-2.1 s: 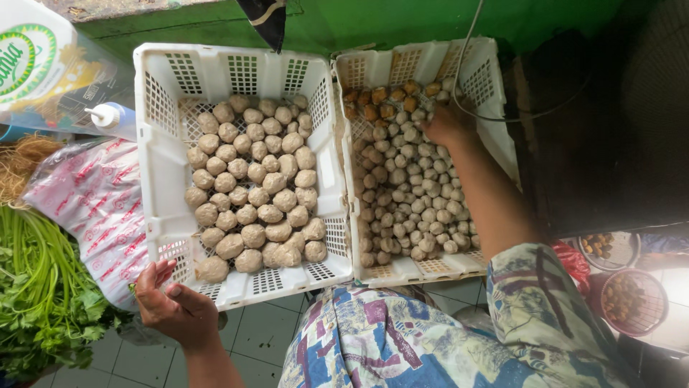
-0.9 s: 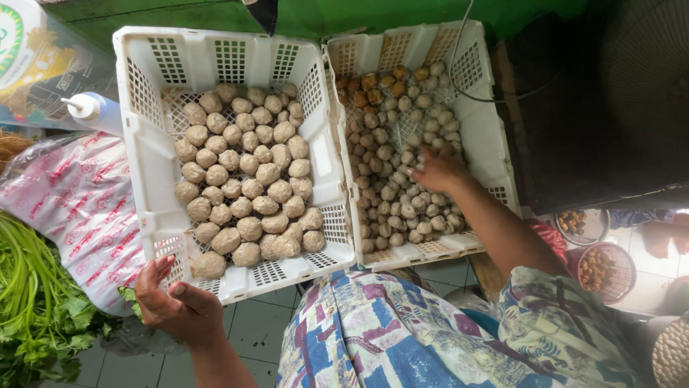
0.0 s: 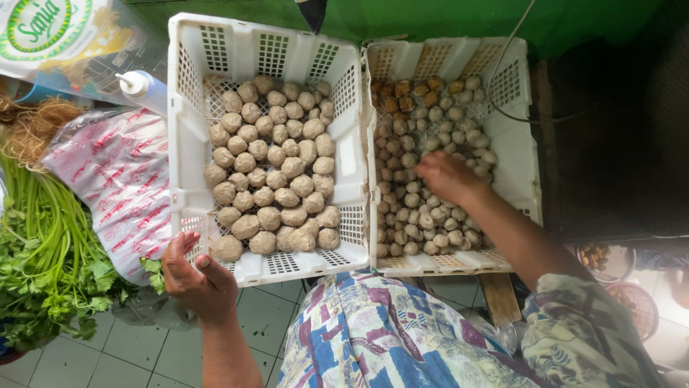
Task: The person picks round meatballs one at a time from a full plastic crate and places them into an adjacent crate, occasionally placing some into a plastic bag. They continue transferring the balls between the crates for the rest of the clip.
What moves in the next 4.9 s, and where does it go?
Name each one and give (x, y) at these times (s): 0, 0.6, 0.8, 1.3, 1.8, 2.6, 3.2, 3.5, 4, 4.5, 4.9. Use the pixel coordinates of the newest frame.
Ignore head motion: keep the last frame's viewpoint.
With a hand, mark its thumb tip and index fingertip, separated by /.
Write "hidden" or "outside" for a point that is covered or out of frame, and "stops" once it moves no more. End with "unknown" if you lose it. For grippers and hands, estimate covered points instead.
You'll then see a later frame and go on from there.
left hand: (199, 252)/(184, 233) (202, 251)/(187, 234) (201, 250)/(187, 233) (203, 249)/(189, 232) (214, 250)/(201, 229) (228, 238)/(210, 220) (216, 248)/(201, 230) (202, 249)/(189, 232) (196, 249)/(181, 232) (196, 246)/(178, 231) (200, 241)/(186, 225)
right hand: (436, 173)/(422, 170) (438, 200)/(421, 195) (429, 171)/(435, 166) (416, 156)/(416, 151) (405, 185)/(402, 162) (241, 65)/(238, 63) (412, 191)/(409, 175) (418, 232)/(411, 217) (391, 247)/(376, 251) (430, 197)/(428, 180) (393, 223)/(375, 219)

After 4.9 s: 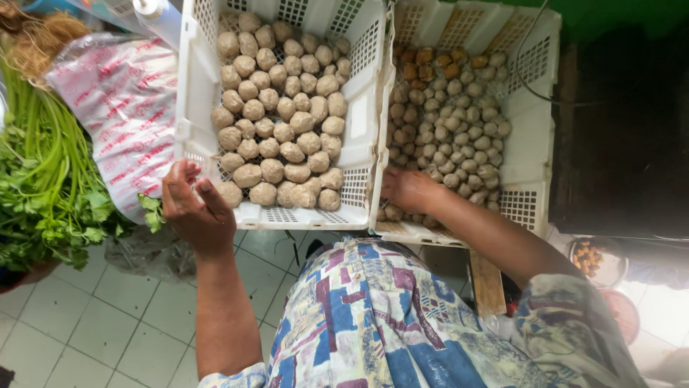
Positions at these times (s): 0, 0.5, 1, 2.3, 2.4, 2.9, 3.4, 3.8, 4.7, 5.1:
large grey meatball: hidden hidden hidden hidden hidden hidden hidden (383, 87) (227, 19) (229, 16)
large grey meatball: hidden hidden hidden hidden hidden hidden hidden (393, 110) (230, 52) (229, 41)
left hand: (201, 176)/(188, 161) (209, 172)/(194, 158) (214, 173)/(197, 160) (232, 173)/(213, 160) (233, 174)/(212, 160) (222, 178)/(206, 165) (224, 179)/(208, 166) (237, 173)/(215, 161) (240, 171)/(220, 160) (231, 173)/(214, 161)
right hand: (395, 197)/(377, 191) (414, 148)/(413, 139) (421, 165)/(406, 167) (405, 145)/(411, 130) (407, 136)/(410, 121) (384, 129)/(381, 112) (420, 182)/(412, 166) (391, 92)/(381, 80) (240, 42)/(234, 17) (294, 79)/(281, 61)

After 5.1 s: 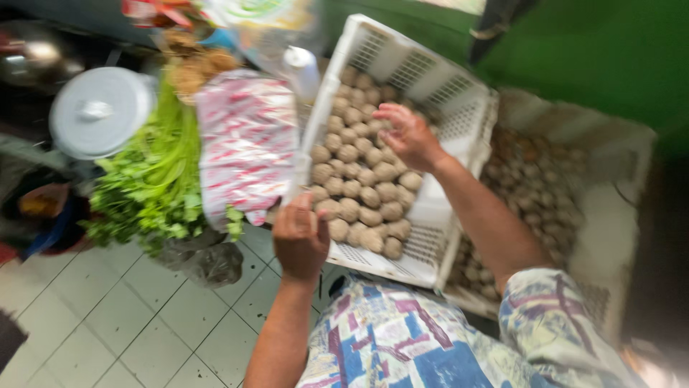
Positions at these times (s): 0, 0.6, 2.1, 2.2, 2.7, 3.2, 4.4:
small broken meatball piece: hidden hidden hidden hidden (537, 237) (548, 251) (497, 263)
left hand: (325, 208)/(309, 193) (309, 206)/(295, 195) (305, 202)/(290, 194) (305, 202)/(290, 194) (309, 203)/(295, 191) (304, 201)/(290, 195) (321, 201)/(308, 191)
right hand: (386, 134)/(378, 117) (493, 269)/(516, 231) (476, 249)/(476, 231) (481, 249)/(474, 237) (529, 239)/(526, 224) (558, 269)/(555, 240) (503, 274)/(505, 250)

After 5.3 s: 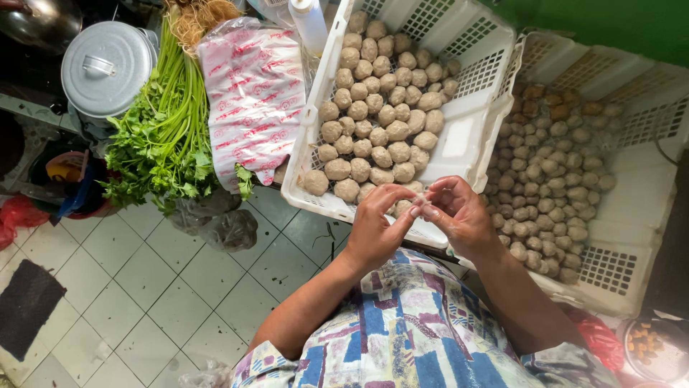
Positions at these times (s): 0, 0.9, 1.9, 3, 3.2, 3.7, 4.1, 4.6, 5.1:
small broken meatball piece: (420, 202) (432, 213) (516, 169) hidden hidden hidden hidden hidden hidden
left hand: (417, 208)/(414, 196) (409, 207)/(409, 207) (411, 206)/(413, 205) (331, 159)/(321, 149) (331, 160)/(322, 151) (316, 161)/(305, 155) (307, 160)/(295, 157) (303, 159)/(295, 156) (315, 151)/(307, 148)
right hand: (427, 208)/(431, 190) (440, 211)/(433, 204) (528, 177)/(530, 165) outside (422, 39)/(428, 12) (495, 238)/(483, 217) (473, 213)/(468, 197) (516, 252)/(508, 222) (483, 247)/(491, 212)

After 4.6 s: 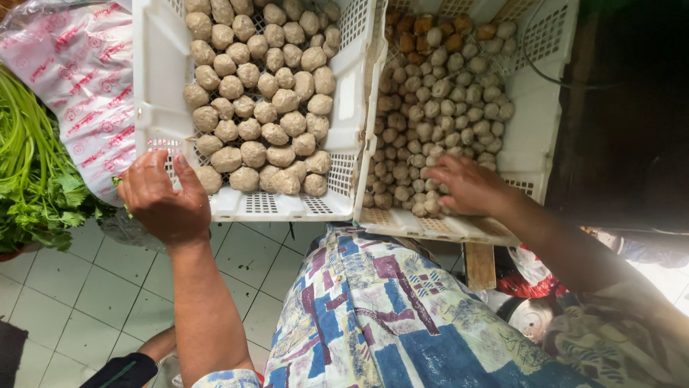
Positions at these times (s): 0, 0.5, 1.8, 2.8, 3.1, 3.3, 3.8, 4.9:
left hand: (176, 160)/(167, 158) (187, 148)/(177, 146) (189, 154)/(176, 153) (177, 158)/(170, 158) (173, 159)/(167, 158) (174, 160)/(167, 159) (172, 161)/(164, 163) (178, 159)/(170, 160)
right hand: (442, 197)/(431, 168) (414, 197)/(418, 160) (393, 208)/(385, 206) (435, 159)/(456, 117) (413, 193)/(406, 154) (448, 155)/(460, 114) (403, 172)/(395, 145) (489, 161)/(489, 141)

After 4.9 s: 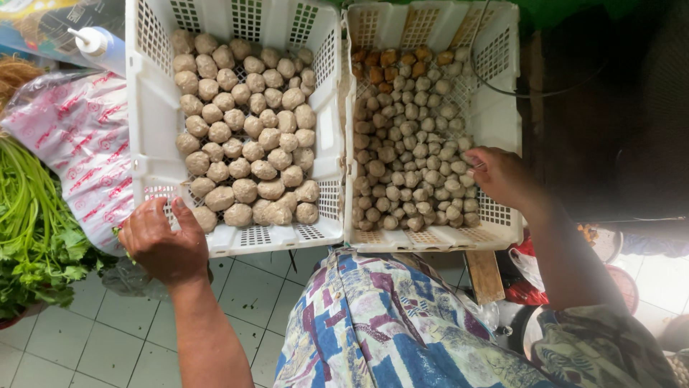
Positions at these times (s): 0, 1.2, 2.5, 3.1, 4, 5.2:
right hand: (469, 172)/(467, 153) (420, 116)/(427, 108) (419, 107)/(418, 92) (390, 121)/(379, 117) (398, 165)/(388, 157) (366, 84)/(368, 74)

